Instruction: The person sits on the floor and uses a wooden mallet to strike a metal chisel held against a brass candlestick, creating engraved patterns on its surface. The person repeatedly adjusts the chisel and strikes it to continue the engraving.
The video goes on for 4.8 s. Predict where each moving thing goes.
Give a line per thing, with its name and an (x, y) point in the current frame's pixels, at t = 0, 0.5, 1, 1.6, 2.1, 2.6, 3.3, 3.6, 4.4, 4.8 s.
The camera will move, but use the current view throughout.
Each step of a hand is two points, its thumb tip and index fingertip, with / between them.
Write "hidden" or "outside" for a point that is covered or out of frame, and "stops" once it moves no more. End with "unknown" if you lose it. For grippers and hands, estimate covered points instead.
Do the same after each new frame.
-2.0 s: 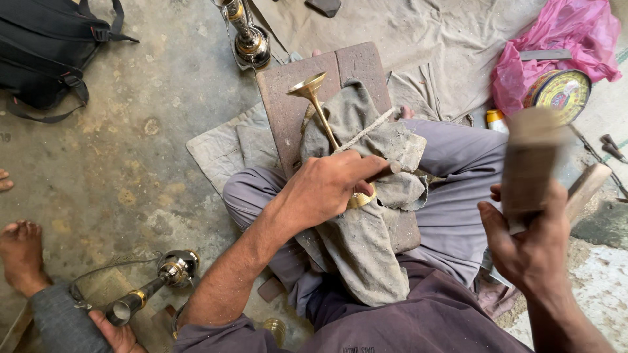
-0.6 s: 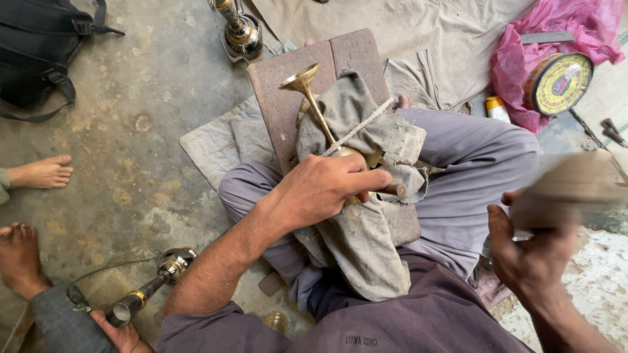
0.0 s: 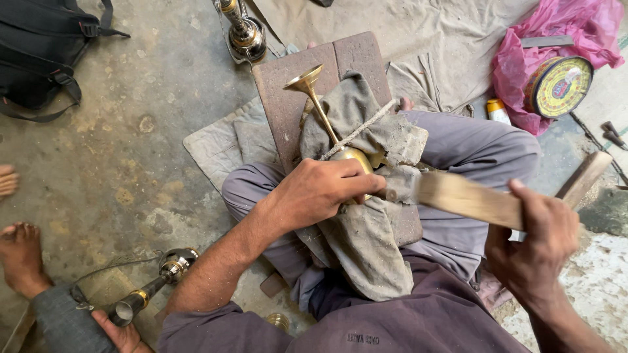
wooden mallet stick: (486, 204) (563, 243) (462, 223) (455, 262) (455, 262) (455, 262) (455, 262) (455, 262) (426, 218) (525, 128)
small metal chisel: (383, 193) (378, 201) (308, 162) (349, 197) (349, 186) (313, 181) (328, 197) (335, 197) (312, 160) (336, 141)
thin pale rope: (359, 128) (359, 128) (359, 128) (377, 197) (384, 188) (352, 191) (351, 201) (360, 196) (377, 186) (377, 186)
left hand: (354, 193)/(382, 186) (356, 196)/(376, 192) (319, 175)/(308, 155) (353, 211)/(349, 190) (354, 195)/(344, 177) (337, 191)/(324, 177) (350, 202)/(337, 194) (348, 201)/(337, 197) (338, 169)/(319, 151) (360, 153)/(340, 143)
right hand: (501, 207)/(516, 183) (498, 210)/(553, 186) (447, 242)/(476, 214) (359, 139)/(363, 130) (405, 153)/(422, 155) (364, 208)/(378, 167) (357, 193)/(363, 149) (367, 195)/(374, 166) (410, 217)/(427, 194) (512, 177)/(548, 159)

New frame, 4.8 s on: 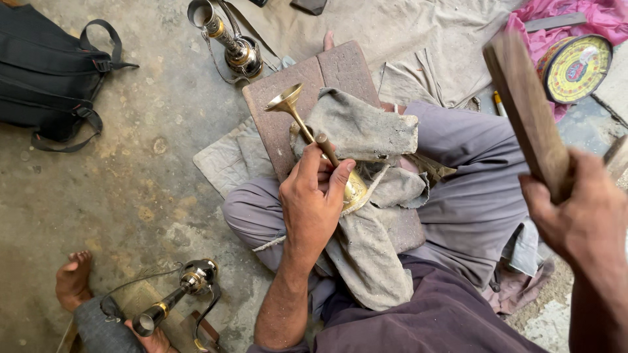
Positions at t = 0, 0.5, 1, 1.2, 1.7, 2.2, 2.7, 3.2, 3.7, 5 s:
wooden mallet stick: (530, 123) (392, 67) (420, 70) (434, 91) (464, 81) (489, 70) (493, 98) (465, 133) (500, 114) (394, 65)
small metal chisel: (329, 152) (332, 155) (344, 148) (353, 143) (366, 141) (376, 146) (377, 154) (379, 162) (382, 162) (329, 154)
left hand: (352, 163)/(333, 154) (354, 164)/(335, 157) (363, 163)/(343, 144) (368, 162)/(348, 139) (376, 164)/(359, 138) (379, 172)/(370, 141) (378, 177)/(375, 144) (377, 180)/(377, 150) (381, 185)/(377, 154) (350, 169)/(338, 152)
right hand: (521, 174)/(561, 153) (454, 96)/(451, 53) (473, 103)/(463, 76) (497, 110)/(482, 86) (491, 135)/(486, 108) (485, 148)/(488, 117) (491, 153)/(500, 122) (512, 152)/(510, 127) (509, 159)/(515, 129) (456, 102)/(461, 55)

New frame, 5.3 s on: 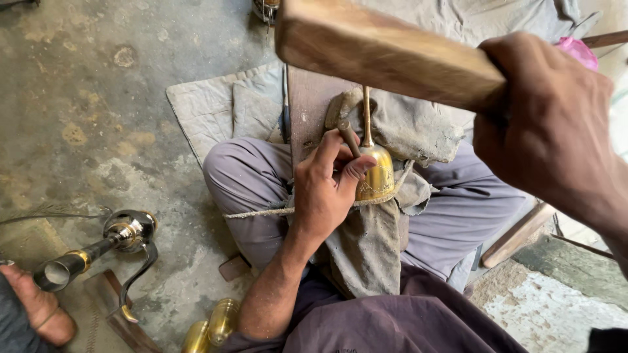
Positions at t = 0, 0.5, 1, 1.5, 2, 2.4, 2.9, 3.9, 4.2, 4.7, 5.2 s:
wooden mallet stick: (402, 59) (403, 116) (392, 133) (385, 121) (390, 140) (415, 165) (490, 72) (438, 103) (498, 70) (447, 116) (501, 105)
small metal chisel: (350, 142) (349, 157) (346, 162) (343, 167) (351, 154) (358, 143) (367, 129) (391, 130) (397, 128) (407, 137) (416, 141)
left hand: (374, 160)/(356, 143) (373, 164)/(357, 159) (372, 173)/(357, 163) (368, 172)/(351, 167) (368, 181)/(352, 178) (354, 171)/(340, 165) (386, 147)/(365, 115) (400, 151)/(393, 123) (402, 152)/(392, 121) (406, 161)/(406, 129) (411, 162)/(409, 137)
right hand: (490, 92)/(491, 54) (489, 106)/(488, 85) (481, 116)/(472, 90) (491, 108)/(483, 84) (483, 128)/(486, 103) (498, 158)/(503, 141) (475, 140)/(511, 117) (495, 125)/(488, 114) (479, 137)/(489, 112) (492, 151)/(492, 137) (471, 170)/(479, 154)

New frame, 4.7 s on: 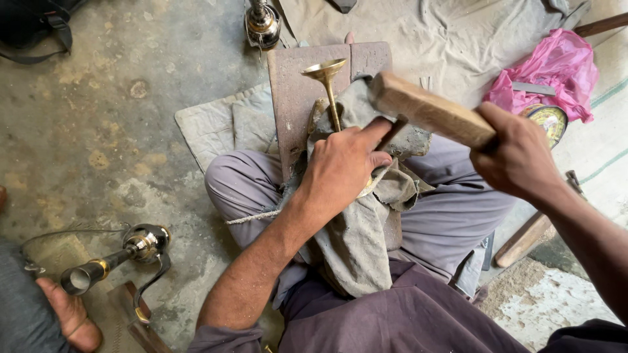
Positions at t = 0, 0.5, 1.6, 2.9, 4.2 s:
wooden mallet stick: (437, 115) (486, 98) (470, 144) (547, 107) (525, 152)
small metal chisel: (390, 135) (399, 139) (396, 151) (402, 161) (394, 166)
left hand: (391, 159)/(388, 128) (396, 160)/(392, 136) (391, 170)/(392, 142) (382, 170)/(398, 154) (377, 178)/(392, 155)
right hand: (486, 145)/(483, 131) (464, 164)/(471, 148) (470, 169)/(480, 150) (482, 179)/(482, 174) (486, 198)/(498, 188)

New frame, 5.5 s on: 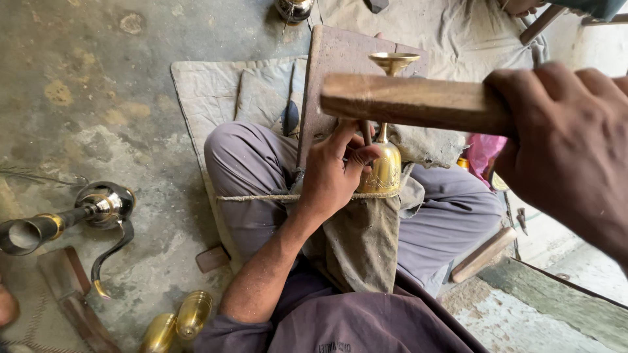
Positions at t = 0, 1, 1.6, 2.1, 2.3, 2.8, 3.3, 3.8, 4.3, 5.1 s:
wooden mallet stick: (432, 104) (397, 105) (389, 118) (390, 135) (390, 133) (410, 150) (393, 131) (418, 139) (427, 148) (443, 208)
small metal chisel: (368, 137) (359, 152) (360, 158) (369, 172) (367, 168) (363, 166) (359, 165) (358, 156) (364, 157) (309, 222)
left hand: (382, 150)/(374, 126) (374, 157)/(365, 150) (375, 163)/(365, 159) (375, 169)/(371, 164) (378, 171)/(373, 166) (376, 175)/(373, 167) (375, 173)/(370, 166) (377, 167)/(367, 159) (379, 161)/(371, 145) (325, 227)/(317, 212)
right hand: (492, 119)/(502, 82) (489, 120)/(492, 87) (494, 140)/(488, 105) (488, 152)/(479, 115) (489, 155)/(484, 116) (505, 178)/(492, 127) (489, 160)/(496, 127) (508, 172)/(505, 152) (526, 185)/(511, 165) (423, 234)/(442, 222)

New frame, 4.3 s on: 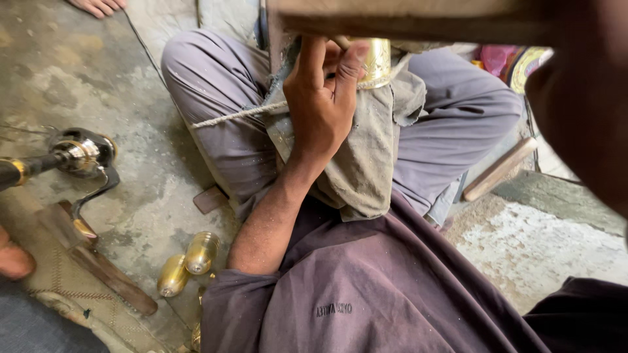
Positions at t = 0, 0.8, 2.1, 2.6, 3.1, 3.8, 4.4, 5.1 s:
wooden mallet stick: (422, 18) (452, 120) (398, 170) stops
small metal chisel: (345, 46) (295, 140) (364, 215) (442, 150) (434, 121) (422, 73) (423, 88) (434, 70)
small flat sharpening stone: (210, 199) (210, 199) (210, 199) (218, 172) (230, 128) (394, 61) (418, 64) (431, 57)
left hand: (363, 46)/(353, 30) (313, 142)/(304, 129) (324, 199)/(319, 189) (206, 176)/(192, 172) (244, 139)/(217, 88) (373, 84)/(412, 38) (400, 90)/(438, 38) (412, 73)/(442, 27)
right hand: (551, 43)/(532, 14) (430, 151)/(452, 135) (371, 221)/(365, 199) (432, 161)/(436, 140) (395, 51)/outside (429, 101)/(429, 67) (426, 105)/(430, 89) (439, 88)/(441, 72)

